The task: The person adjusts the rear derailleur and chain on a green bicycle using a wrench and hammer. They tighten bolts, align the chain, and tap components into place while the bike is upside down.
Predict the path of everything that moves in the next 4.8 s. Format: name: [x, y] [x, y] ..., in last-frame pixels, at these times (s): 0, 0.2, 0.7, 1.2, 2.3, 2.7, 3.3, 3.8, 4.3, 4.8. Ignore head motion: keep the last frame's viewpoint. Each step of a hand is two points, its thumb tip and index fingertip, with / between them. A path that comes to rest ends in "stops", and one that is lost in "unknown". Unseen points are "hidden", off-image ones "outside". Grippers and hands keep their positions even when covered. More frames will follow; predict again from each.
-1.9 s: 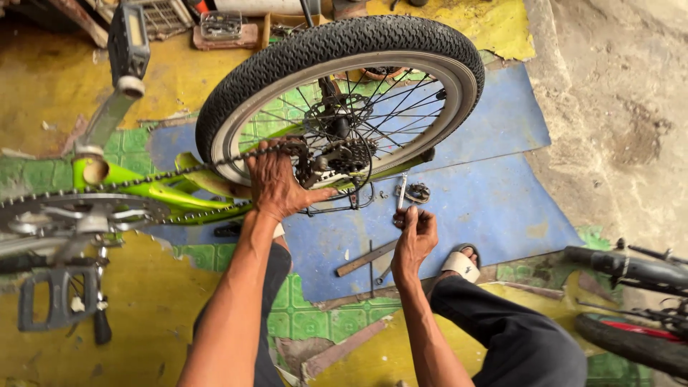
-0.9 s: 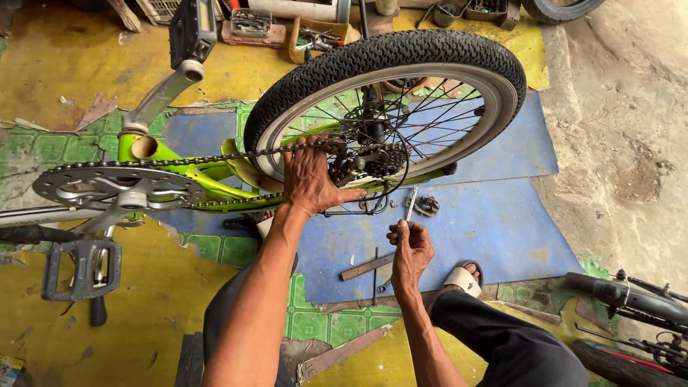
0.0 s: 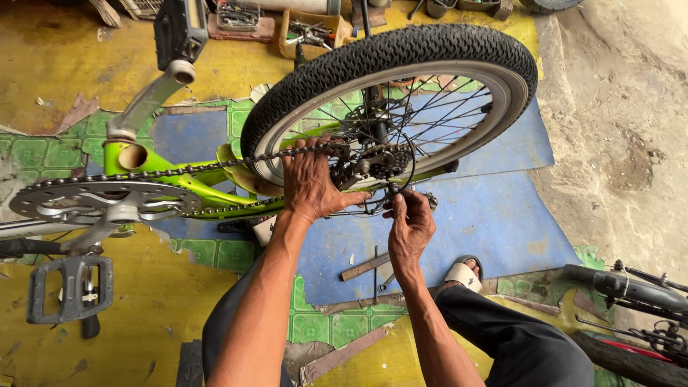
left hand: [368, 200]/[330, 139] [367, 201]/[327, 147] [368, 201]/[327, 146] [367, 199]/[325, 142] [363, 197]/[320, 140] [363, 198]/[322, 142] [361, 199]/[318, 158] [361, 199]/[321, 154] [364, 196]/[322, 137] [368, 197]/[332, 145]
right hand: [399, 198]/[400, 193] [410, 200]/[410, 196] [412, 210]/[412, 200] [407, 219]/[408, 214] [397, 222]/[393, 223] [395, 225]/[392, 224] [397, 226]/[395, 224] [388, 198]/[393, 190] [388, 195]/[395, 189] [393, 192]/[397, 189]

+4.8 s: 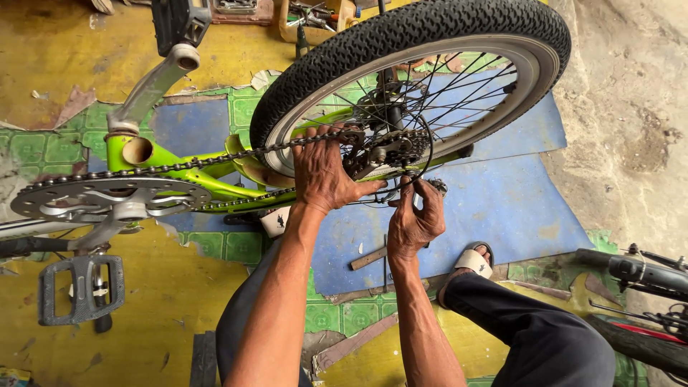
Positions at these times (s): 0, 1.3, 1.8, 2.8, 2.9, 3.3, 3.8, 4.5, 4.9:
left hand: [381, 187]/[341, 134] [383, 189]/[342, 130] [379, 188]/[336, 126] [371, 210]/[321, 141] [371, 215]/[322, 134] [366, 204]/[335, 110] [362, 208]/[328, 131] [371, 197]/[339, 109] [370, 197]/[349, 119]
right hand: [408, 181]/[412, 179] [431, 186]/[430, 182] [415, 186]/[431, 159] [434, 190]/[430, 189] [437, 188]/[433, 184] [423, 199]/[421, 194] [383, 192]/[375, 198] [384, 188]/[374, 201] [384, 186]/[374, 199]

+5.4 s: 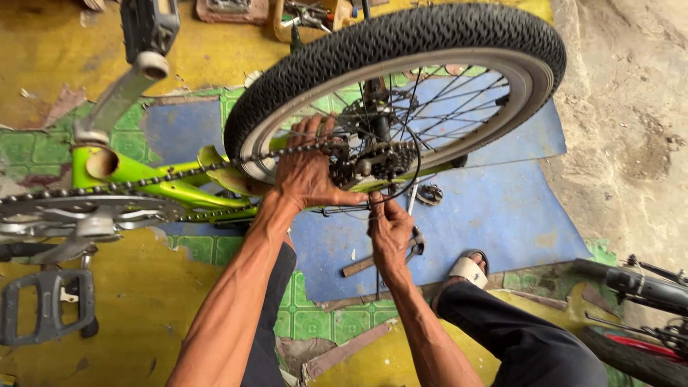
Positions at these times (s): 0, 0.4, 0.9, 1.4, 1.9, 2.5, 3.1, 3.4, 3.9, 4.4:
right hand: [376, 197]/[368, 211] [401, 204]/[413, 190] [419, 215]/[417, 207] outside unknown

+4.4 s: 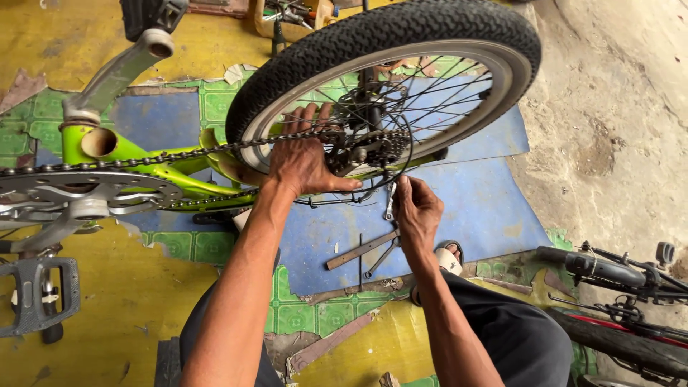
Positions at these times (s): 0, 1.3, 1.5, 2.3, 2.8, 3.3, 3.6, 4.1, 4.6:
black shift cable housing: [410, 154] [410, 154] [410, 154] [432, 150] [434, 147] [430, 142] [433, 141] [432, 143] [428, 158]
left hand: [358, 192]/[327, 104] [357, 192]/[329, 104] [357, 189]/[325, 120] [364, 178]/[350, 152] [357, 180]/[350, 150] [350, 188]/[366, 179] [355, 173]/[348, 159] [347, 180]/[336, 172] [336, 167]/[326, 163]
right hand: [404, 178]/[395, 182] [395, 187]/[391, 187] [401, 187]/[394, 183] [406, 153]/[402, 160] [412, 149]/[411, 143] [408, 156]/[408, 138] [410, 148]/[412, 139] [409, 150]/[412, 140] [406, 161]/[405, 157]

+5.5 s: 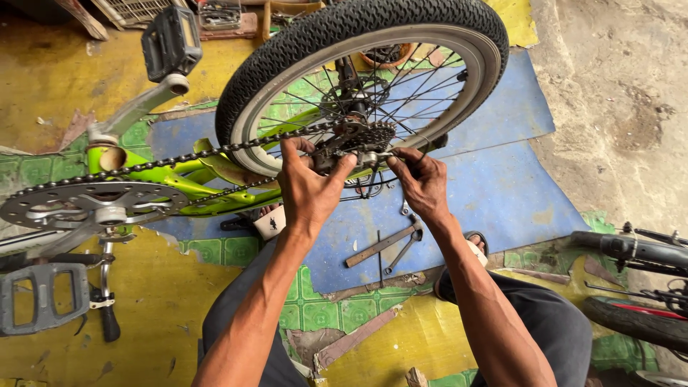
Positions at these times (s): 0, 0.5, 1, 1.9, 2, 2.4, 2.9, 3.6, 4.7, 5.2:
black shift cable housing: [418, 158] [418, 157] [414, 159] [412, 163] [412, 162] [411, 164] [412, 166] [403, 160] [403, 159] [409, 153]
left hand: [349, 155]/[312, 148] [351, 161]/[313, 152] [345, 162]/[309, 153] [343, 164]/[310, 154] [344, 165]/[309, 154] [344, 166]/[306, 151] [343, 172]/[306, 153] [336, 170]/[302, 156] [335, 170]/[304, 156] [344, 166]/[312, 148]
right hand: [390, 160]/[390, 153] [391, 160]/[391, 153] [393, 172]/[396, 153] [381, 162]/[379, 170] [382, 162]/[380, 171] [383, 161]/[384, 177] [383, 162]/[384, 176] [382, 162]/[387, 180] [383, 160]/[384, 163] [380, 162]/[383, 154]

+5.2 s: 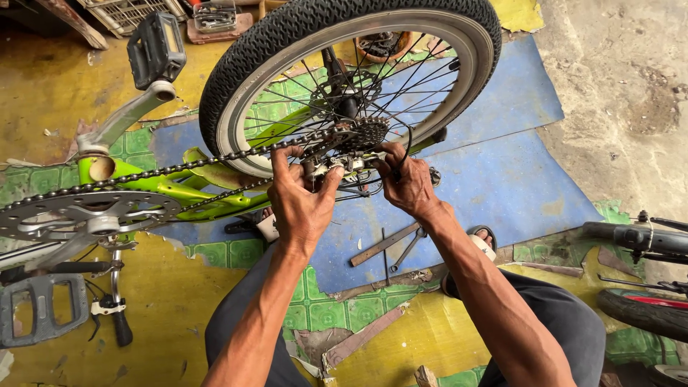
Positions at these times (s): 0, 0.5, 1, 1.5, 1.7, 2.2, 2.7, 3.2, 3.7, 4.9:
black rear derailleur: [328, 166] [324, 169] [330, 167] [337, 162] stops
left hand: [338, 167]/[304, 150] [342, 177]/[304, 146] [348, 180]/[313, 147] [358, 169]/[318, 144] [355, 159]/[317, 138] [363, 166]/[333, 125] stops
right hand: [376, 161]/[380, 153] [377, 162]/[378, 152] [378, 163]/[379, 153] [376, 163]/[376, 152] [375, 163]/[376, 153] [372, 162]/[372, 152] [373, 172]/[372, 151] [373, 171]/[374, 168] [373, 166]/[373, 163] [384, 205]/[380, 198]

